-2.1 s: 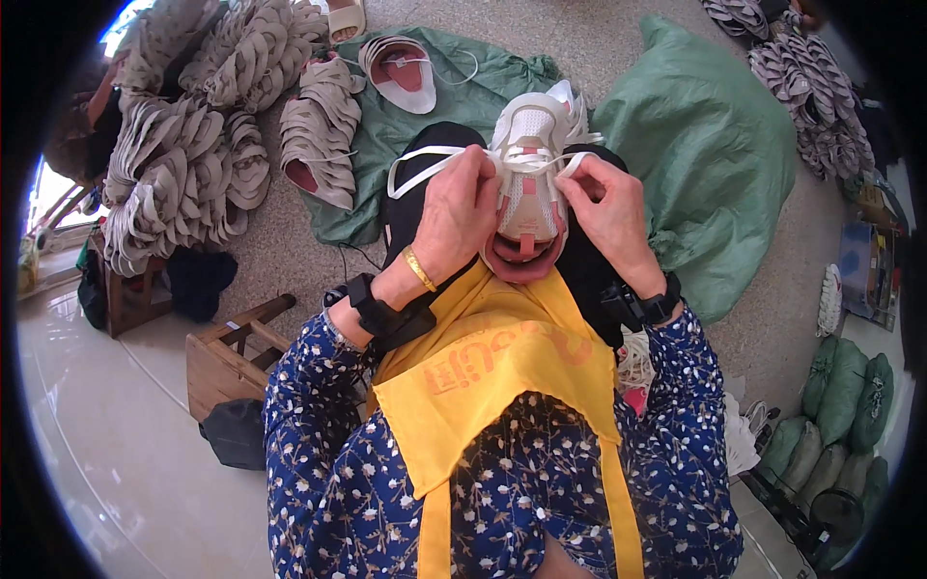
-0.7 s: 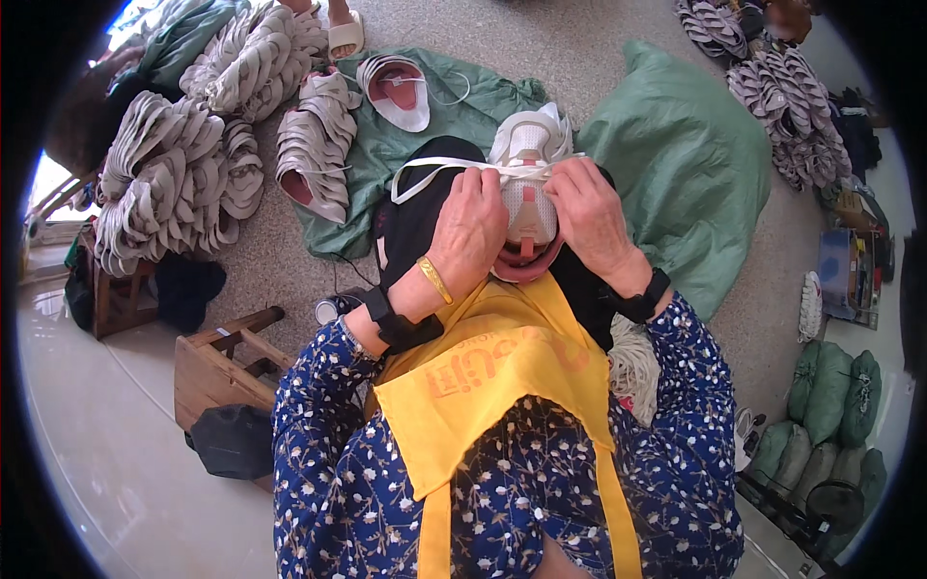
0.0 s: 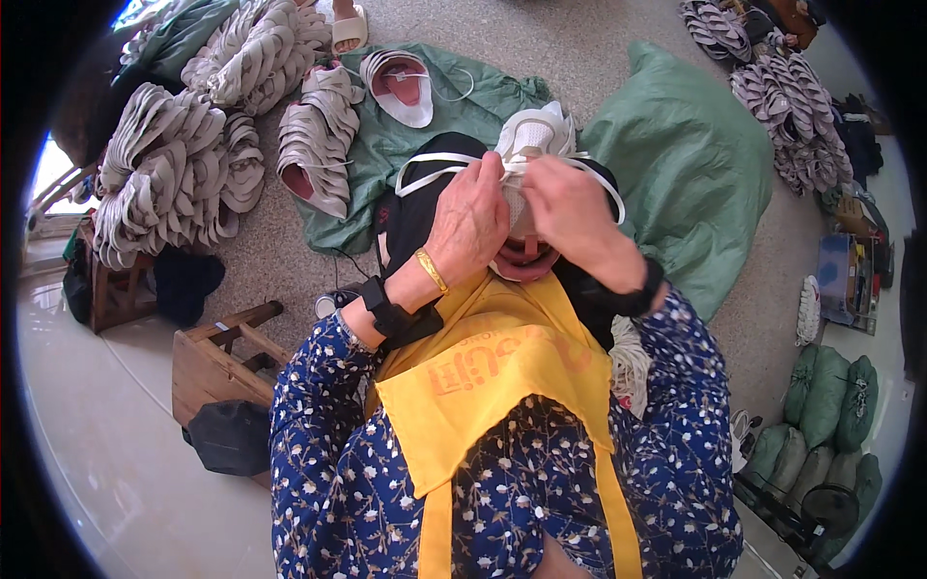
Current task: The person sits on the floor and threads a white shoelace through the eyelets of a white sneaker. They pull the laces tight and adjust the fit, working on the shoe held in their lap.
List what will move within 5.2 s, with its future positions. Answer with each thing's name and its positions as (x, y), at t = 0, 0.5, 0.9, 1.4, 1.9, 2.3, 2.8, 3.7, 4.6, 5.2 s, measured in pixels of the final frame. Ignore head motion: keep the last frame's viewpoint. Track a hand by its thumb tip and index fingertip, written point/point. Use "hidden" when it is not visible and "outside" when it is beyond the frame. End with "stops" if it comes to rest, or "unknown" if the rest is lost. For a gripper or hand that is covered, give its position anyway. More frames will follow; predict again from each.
white shoelace: (516, 168) (546, 172) (546, 183) (532, 181) (519, 184) (527, 183) (528, 186) (523, 181) (524, 182) (517, 187)
left hand: (495, 192)/(498, 176) (540, 186)/(541, 174) (550, 186)/(553, 182) (513, 158)/(503, 173) (377, 178)/(372, 161) (497, 180)/(487, 176) (501, 190)/(490, 182) (501, 194)/(487, 188) (494, 200)/(478, 199) (389, 227)/(376, 225)
right hand: (527, 188)/(532, 185) (568, 168)/(570, 177) (558, 171)/(559, 180) (584, 208)/(587, 224) (676, 249)/(672, 253) (581, 212)/(574, 207) (585, 224)/(590, 231) (554, 191)/(564, 188) (548, 197)/(561, 184) (546, 202)/(557, 188)

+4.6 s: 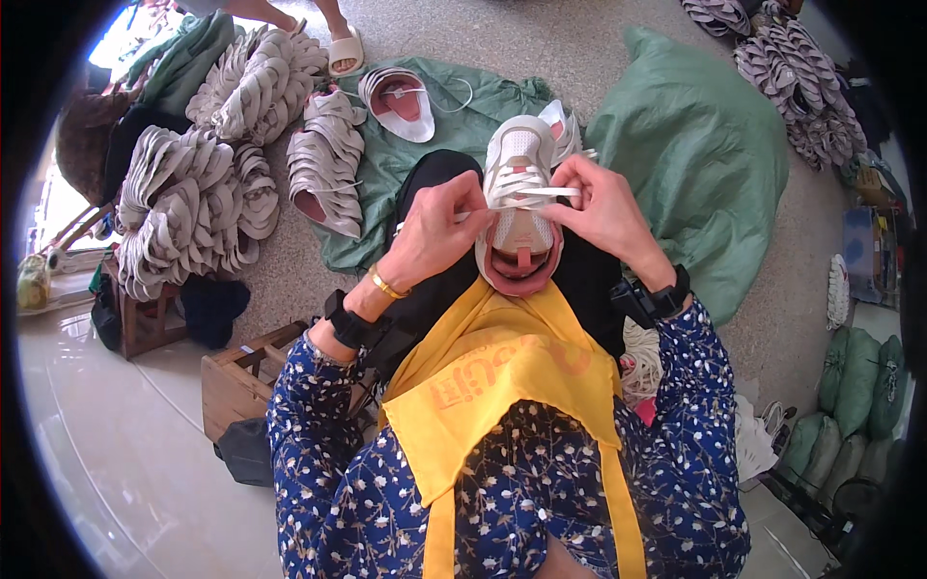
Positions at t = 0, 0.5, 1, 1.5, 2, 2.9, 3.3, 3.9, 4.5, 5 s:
white shoelace: (521, 191) (514, 197) (515, 196) (516, 192) (525, 192) (544, 186) (533, 193) (523, 197) (509, 190) (511, 186)
left hand: (491, 212)/(475, 212) (392, 247)/(379, 246) (455, 222)/(440, 224) (442, 178)/(427, 189) (498, 151)/(496, 142) (528, 221)/(526, 212) (467, 175)/(458, 172) (446, 172)/(436, 175) (409, 200)/(398, 196) (501, 242)/(498, 239)
right hand: (548, 203)/(561, 188) (546, 209)/(557, 194) (556, 218)/(566, 218) (558, 228)/(566, 227) (585, 214)/(586, 207) (553, 219)/(548, 212) (610, 235)/(604, 235) (646, 254)/(640, 253) (523, 247)/(520, 242) (524, 246)/(534, 236)

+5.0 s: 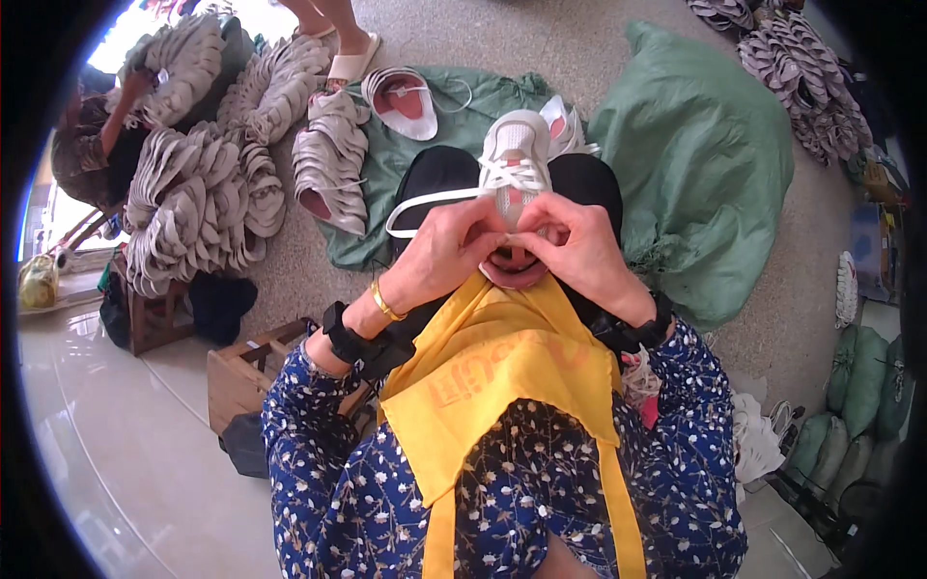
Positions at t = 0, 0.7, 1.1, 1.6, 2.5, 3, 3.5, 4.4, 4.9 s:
white shoelace: (504, 178) (509, 176) (510, 176) (521, 174) (525, 173) (521, 172) (508, 180) (529, 188) (528, 185)
left hand: (496, 234)/(493, 231) (496, 202)/(485, 200) (491, 196)/(485, 197) (503, 196)/(497, 194) (507, 191)/(508, 188) (504, 194)/(499, 185) (416, 145)/(412, 139) (499, 178)/(501, 167) (486, 194)/(511, 171)
right hand: (518, 237)/(529, 227) (527, 250)/(529, 239) (533, 245)/(531, 238) (532, 242)/(532, 237) (546, 200)/(542, 192) (551, 187)/(549, 181) (657, 157)/(634, 153) (697, 239)/(692, 230) (576, 187)/(569, 178)

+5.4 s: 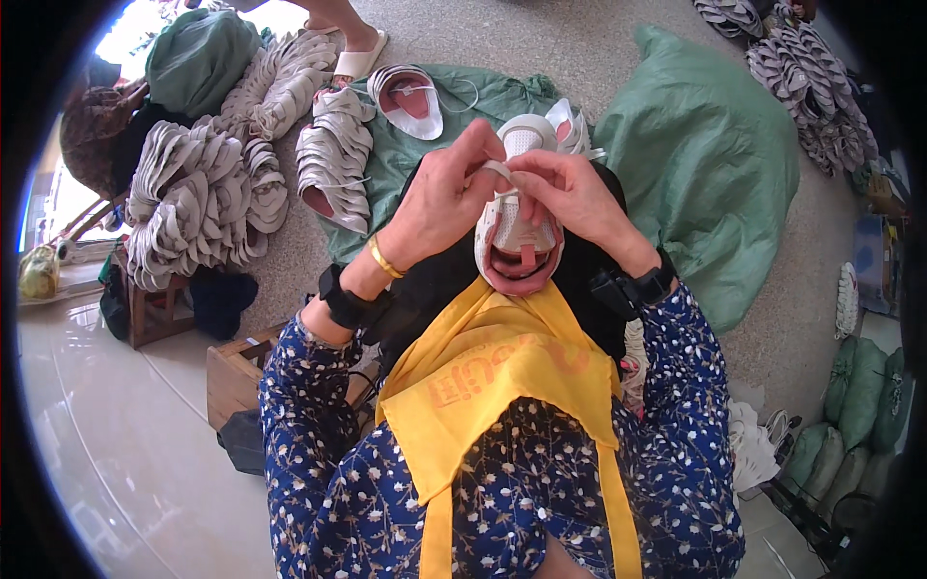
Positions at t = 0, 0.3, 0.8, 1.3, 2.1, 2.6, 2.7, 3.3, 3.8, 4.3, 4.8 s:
white shoelace: (505, 177) (522, 190) (536, 194) (527, 183) (516, 182) (517, 182) (517, 181) (520, 177) (520, 175) (517, 191) (516, 189)
left hand: (498, 171)/(497, 159) (492, 171)/(488, 171) (515, 195)/(510, 191) (514, 223)/(504, 210) (525, 265)/(530, 253) (521, 264)/(518, 252) (521, 259)/(519, 254) (503, 202)/(501, 196) (508, 202)/(501, 193) (439, 189)/(430, 193) (286, 245)/(279, 243)
right hand: (513, 178)/(504, 180) (568, 189)/(578, 210) (652, 196)/(651, 224) (546, 212)/(548, 204) (549, 201)/(555, 204) (542, 200)/(548, 201) (537, 198)/(543, 199) (529, 197)/(531, 204) (533, 198)/(534, 199) (576, 191)/(582, 181) (564, 205)/(557, 187)

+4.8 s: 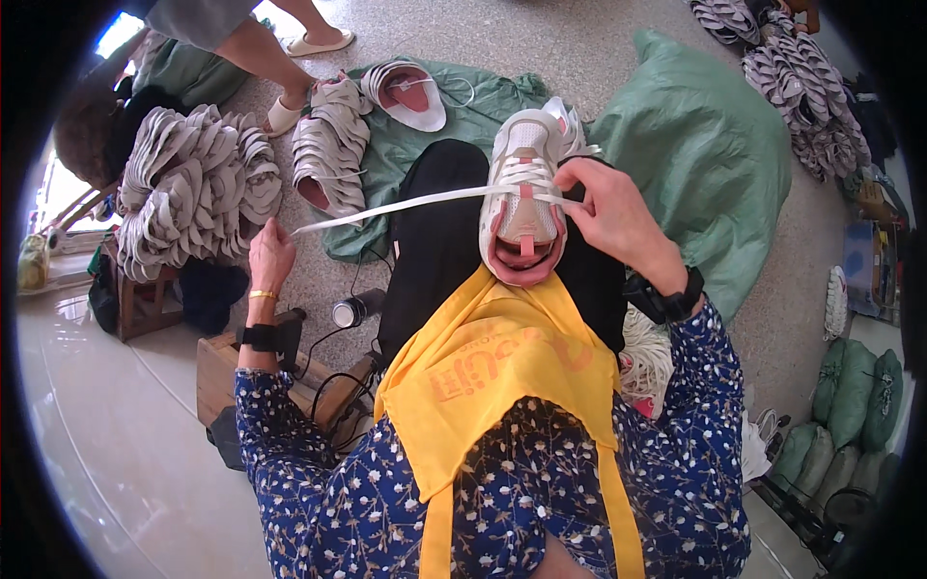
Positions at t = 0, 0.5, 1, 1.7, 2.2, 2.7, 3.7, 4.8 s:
left hand: (283, 232)/(276, 230) (476, 200)/(476, 189) (461, 201)/(455, 194) (286, 226)/(279, 225) (268, 215)/(260, 215) (329, 152)/(325, 154) (479, 192)/(472, 197) (489, 198)/(480, 196)
right hand: (570, 199)/(564, 181) (580, 203)/(582, 198) (603, 190)/(604, 185) (727, 234)/(725, 230) (709, 238)/(710, 245) (684, 165)/(673, 162) (567, 197)/(570, 190) (560, 216)/(569, 203)

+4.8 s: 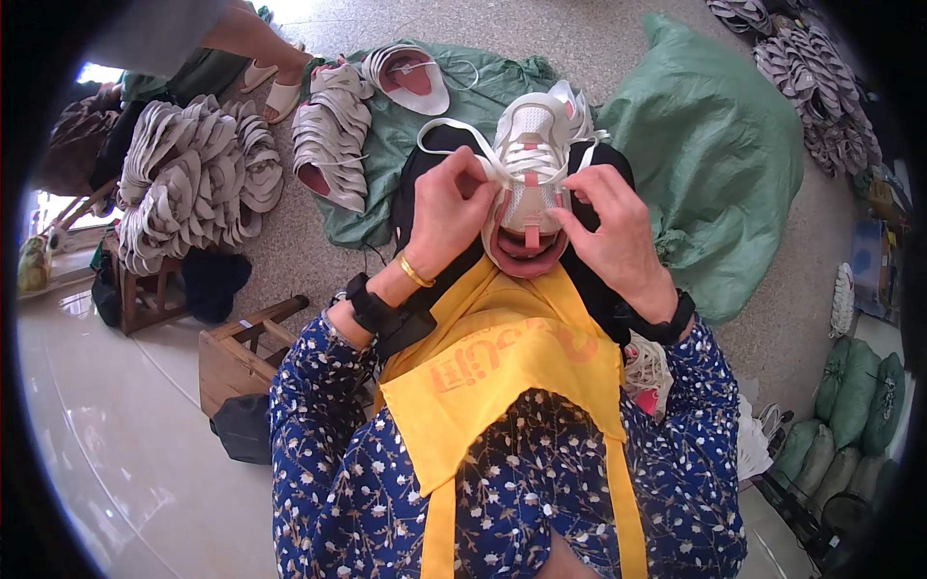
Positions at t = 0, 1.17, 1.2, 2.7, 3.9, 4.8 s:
white shoelace: (527, 164) (524, 160) (524, 161) (544, 171) (527, 178) (529, 175)
left hand: (491, 184)/(481, 183) (503, 198)/(488, 184) (502, 198)/(488, 185) (521, 191)/(518, 174) (448, 182)/(443, 158) (476, 151)/(464, 145)
right hand: (565, 204)/(575, 191) (531, 227)/(535, 219) (531, 220)/(536, 212) (591, 228)/(606, 234) (617, 211)/(619, 193) (579, 243)/(579, 243)

